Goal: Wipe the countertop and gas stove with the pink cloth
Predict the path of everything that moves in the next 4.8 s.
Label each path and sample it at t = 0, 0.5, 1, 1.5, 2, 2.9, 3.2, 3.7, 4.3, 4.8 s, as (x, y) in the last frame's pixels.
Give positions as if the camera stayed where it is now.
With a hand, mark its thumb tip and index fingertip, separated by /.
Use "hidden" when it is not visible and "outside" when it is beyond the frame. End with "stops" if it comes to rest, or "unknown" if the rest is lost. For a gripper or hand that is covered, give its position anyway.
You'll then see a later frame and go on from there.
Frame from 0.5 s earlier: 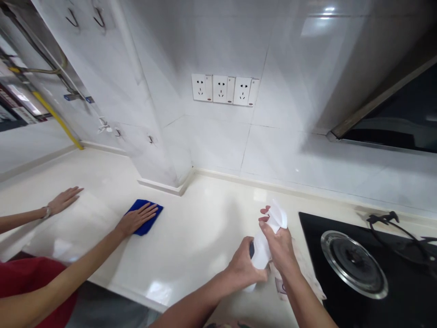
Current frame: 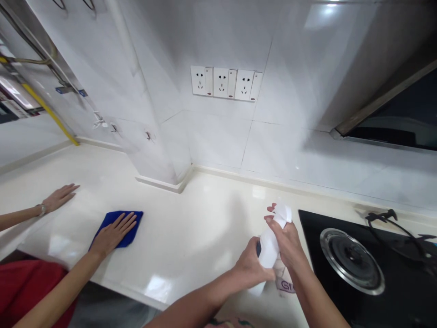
white spray bottle: (269, 244) (267, 237) (264, 227) (246, 228) (206, 202) (196, 189) (196, 182) (196, 182) hidden hidden
pink cloth: (287, 276) (287, 276) (287, 276) (287, 276) (273, 261) (273, 224) (279, 211) (227, 188) (289, 207) (232, 192)
left hand: (277, 280)/(265, 247) (273, 266)/(261, 238) (267, 256)/(258, 230) (250, 253)/(244, 229) (212, 214)/(205, 202) (199, 209)/(200, 200) (200, 218)/(200, 211) (196, 220)/(196, 212) stops
right hand: (266, 215)/(269, 208) (264, 211)/(266, 209) (261, 203)/(265, 201) (258, 229)/(264, 209) (262, 263)/(261, 252) (277, 214)/(280, 216) (270, 200)/(276, 199) (218, 191)/(220, 186) (281, 201)/(285, 200) (222, 195)/(224, 191)

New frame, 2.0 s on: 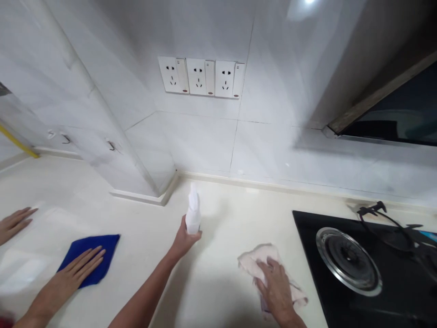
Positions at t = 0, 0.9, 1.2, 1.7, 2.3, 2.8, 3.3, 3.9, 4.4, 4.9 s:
white spray bottle: (193, 215) (181, 201) (181, 193) (181, 193) hidden hidden hidden hidden hidden hidden
pink cloth: (270, 275) (262, 228) (267, 212) (217, 190) (280, 206) (224, 196) (272, 208) (255, 194) (252, 189) (280, 181)
left hand: (200, 231)/(192, 217) (185, 226)/(186, 214) (188, 235)/(188, 225) (184, 236)/(183, 226) stops
right hand: (258, 277)/(257, 264) (271, 222)/(275, 223) (263, 205)/(269, 203) (207, 200)/(209, 193) (274, 204)/(278, 202) (211, 203)/(214, 198) (260, 208)/(264, 205) (252, 193)/(256, 190) (250, 187)/(252, 188) (276, 175)/(281, 174)

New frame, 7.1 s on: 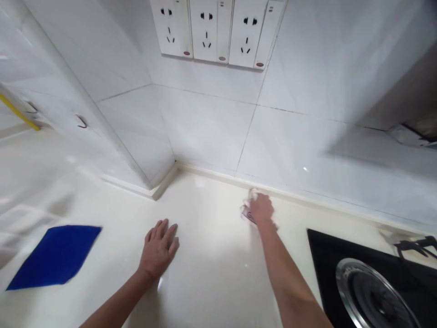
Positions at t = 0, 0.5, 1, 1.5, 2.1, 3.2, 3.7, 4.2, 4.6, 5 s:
pink cloth: (255, 209) (212, 198) (291, 221) (202, 196) (266, 234) (219, 194) (261, 200) (265, 200) (326, 162) (278, 182)
right hand: (254, 198)/(257, 197) (205, 199)/(205, 192) (282, 212)/(286, 208) (187, 198)/(189, 189) (256, 236)/(257, 224) (213, 187)/(213, 179) (262, 192)/(267, 187) (272, 194)/(276, 189) (334, 156)/(346, 153) (277, 181)/(277, 173)

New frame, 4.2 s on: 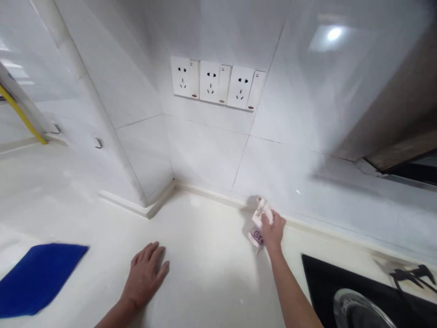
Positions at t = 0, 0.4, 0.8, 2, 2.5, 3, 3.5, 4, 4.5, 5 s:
pink cloth: (261, 223) (314, 187) (272, 205) (209, 190) (281, 225) (227, 208) (220, 220) (281, 245) (215, 284) (269, 245)
right hand: (267, 216)/(271, 211) (320, 182)/(330, 179) (271, 204)/(271, 196) (206, 194)/(201, 189) (282, 216)/(284, 211) (224, 203)/(227, 199) (212, 221)/(213, 214) (269, 233)/(273, 228) (204, 299)/(205, 279) (257, 237)/(265, 231)

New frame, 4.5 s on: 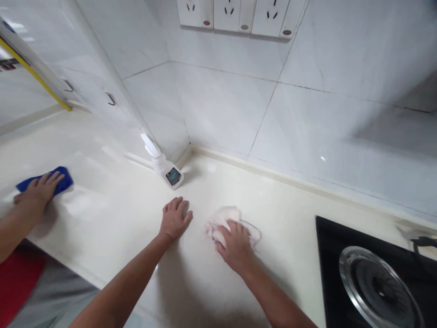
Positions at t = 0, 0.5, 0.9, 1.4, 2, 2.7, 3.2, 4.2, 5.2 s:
pink cloth: (229, 229) (281, 204) (209, 171) (242, 220) (240, 261) (288, 216) (218, 254) (255, 272) (267, 275)
left hand: (189, 211)/(187, 203) (190, 213)/(189, 204) (188, 214)/(189, 204) (185, 211)/(186, 202) (175, 237)/(179, 225) (177, 242)/(178, 229) stops
right hand: (220, 238)/(220, 224) (269, 197)/(278, 192) (199, 175)/(203, 166) (233, 231)/(237, 217) (227, 275)/(233, 253) (276, 208)/(285, 203) (201, 268)/(208, 247) (266, 263)/(256, 256) (283, 288)/(282, 282)

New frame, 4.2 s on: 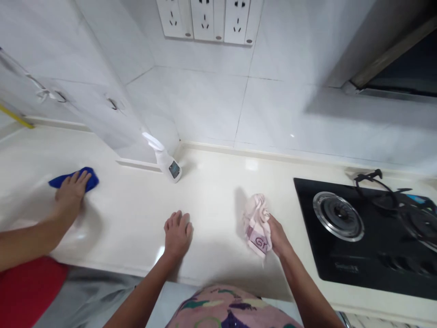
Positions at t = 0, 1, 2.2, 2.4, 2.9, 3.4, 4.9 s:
pink cloth: (257, 225) (266, 226) (213, 208) (253, 186) (222, 165) (195, 160) (198, 237)
left hand: (188, 224)/(187, 215) (189, 222)/(188, 214) (187, 226)/(187, 217) (187, 227)/(186, 217) (186, 228)/(187, 217) (185, 228)/(187, 217) (202, 245)/(200, 231)
right hand: (264, 215)/(256, 215) (279, 229)/(277, 228) (207, 216)/(204, 204) (249, 191)/(249, 185) (215, 166)/(215, 161) (185, 161)/(186, 157) (206, 244)/(199, 233)

